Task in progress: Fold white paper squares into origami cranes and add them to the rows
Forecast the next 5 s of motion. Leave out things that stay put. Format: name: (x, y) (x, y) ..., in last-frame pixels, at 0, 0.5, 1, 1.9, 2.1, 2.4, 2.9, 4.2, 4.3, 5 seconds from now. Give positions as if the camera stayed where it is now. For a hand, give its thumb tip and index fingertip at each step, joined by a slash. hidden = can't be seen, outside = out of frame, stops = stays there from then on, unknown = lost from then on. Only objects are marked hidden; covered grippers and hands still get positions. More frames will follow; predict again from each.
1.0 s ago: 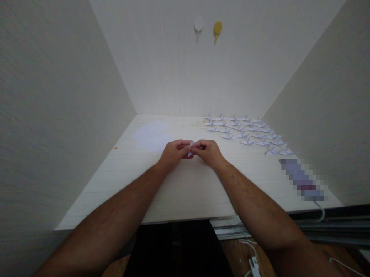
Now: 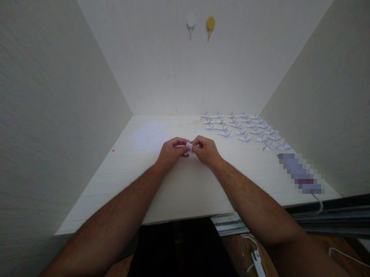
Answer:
left hand: (191, 147)/(189, 144) (188, 144)/(185, 142) (192, 148)/(189, 144) (191, 149)/(190, 145) (190, 147)/(188, 143) (188, 146)/(187, 143) (184, 143)/(183, 141) (189, 151)/(186, 150) (189, 151)/(185, 150) (188, 149)/(183, 149)

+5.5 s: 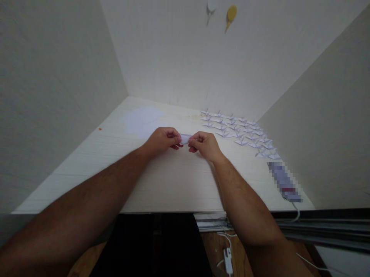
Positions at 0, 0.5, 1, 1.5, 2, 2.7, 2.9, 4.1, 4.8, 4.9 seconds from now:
left hand: (185, 140)/(180, 140) (185, 137)/(181, 138) (184, 136)/(178, 130) (184, 132)/(181, 128) (182, 131)/(177, 129) (186, 135)/(183, 130) (185, 135)/(181, 131) (189, 139)/(186, 134) stops
right hand: (187, 141)/(190, 142) (189, 138)/(191, 139) (189, 137)/(195, 135) (191, 136)/(191, 132) (190, 135)/(190, 133) (188, 135)/(192, 132) (186, 137)/(190, 130) (193, 133)/(193, 133) stops

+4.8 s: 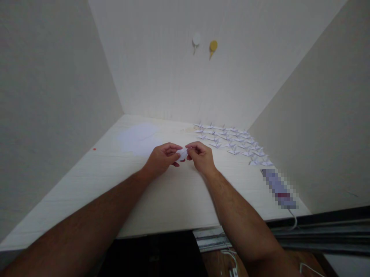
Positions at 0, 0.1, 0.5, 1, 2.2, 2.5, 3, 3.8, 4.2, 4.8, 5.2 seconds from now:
white folded origami paper: (182, 154) (182, 154) (181, 154) (180, 153) (181, 154) (179, 149) stops
left hand: (183, 154)/(182, 150) (183, 155)/(182, 150) (183, 156)/(182, 150) (184, 154)/(181, 149) (184, 154)/(181, 151) (180, 150)/(177, 146) (177, 148)/(175, 145) (177, 148)/(175, 149) (176, 147)/(174, 148) (177, 148)/(173, 149) (176, 147)/(173, 151)
right hand: (188, 149)/(186, 148) (188, 149)/(186, 149) (184, 150)/(185, 151) (184, 150)/(185, 151) (246, 157)/(255, 157) (223, 141)/(226, 139) (179, 147)/(181, 145) (178, 149)/(181, 150) (178, 148)/(180, 150) (178, 149)/(180, 153) (177, 150)/(181, 154)

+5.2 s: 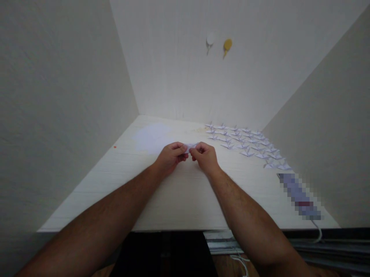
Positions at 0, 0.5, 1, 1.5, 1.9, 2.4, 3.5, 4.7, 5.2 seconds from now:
right hand: (190, 149)/(193, 153) (191, 147)/(194, 152) (190, 149)/(192, 150) (192, 146)/(194, 148) (193, 146)/(195, 148) (196, 144)/(195, 147) (193, 147)/(192, 148) (194, 145)/(194, 147) (196, 145)/(196, 148)

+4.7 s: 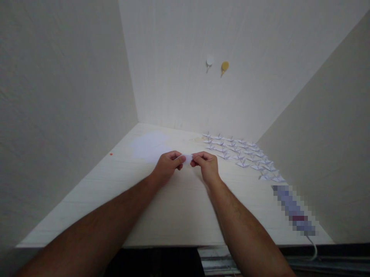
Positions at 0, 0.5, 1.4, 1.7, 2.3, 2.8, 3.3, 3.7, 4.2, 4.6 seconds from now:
right hand: (193, 155)/(192, 157) (194, 155)/(194, 158) (193, 155)/(193, 158) (193, 155)/(193, 158) (191, 155)/(192, 158) (189, 157)/(192, 161) (190, 158)/(192, 162) (195, 154)/(195, 156) (199, 153)/(200, 154) (199, 153)/(200, 154)

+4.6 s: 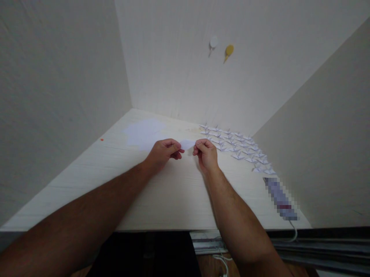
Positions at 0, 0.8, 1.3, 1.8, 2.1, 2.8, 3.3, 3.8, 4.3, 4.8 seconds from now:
white folded origami paper: (187, 145) (185, 145) (183, 147) stops
left hand: (183, 145)/(181, 149) (182, 146)/(180, 139) (183, 151)/(182, 143) (181, 152)/(182, 148) (181, 150)/(180, 148) (181, 148)/(177, 142) (183, 150)/(181, 143) (182, 149)/(180, 149) stops
right hand: (196, 143)/(197, 144) (187, 147)/(189, 150) (185, 150)/(187, 145) (185, 151)/(186, 150) (185, 150)/(185, 150) (184, 151)/(187, 148) (183, 150)/(185, 151) stops

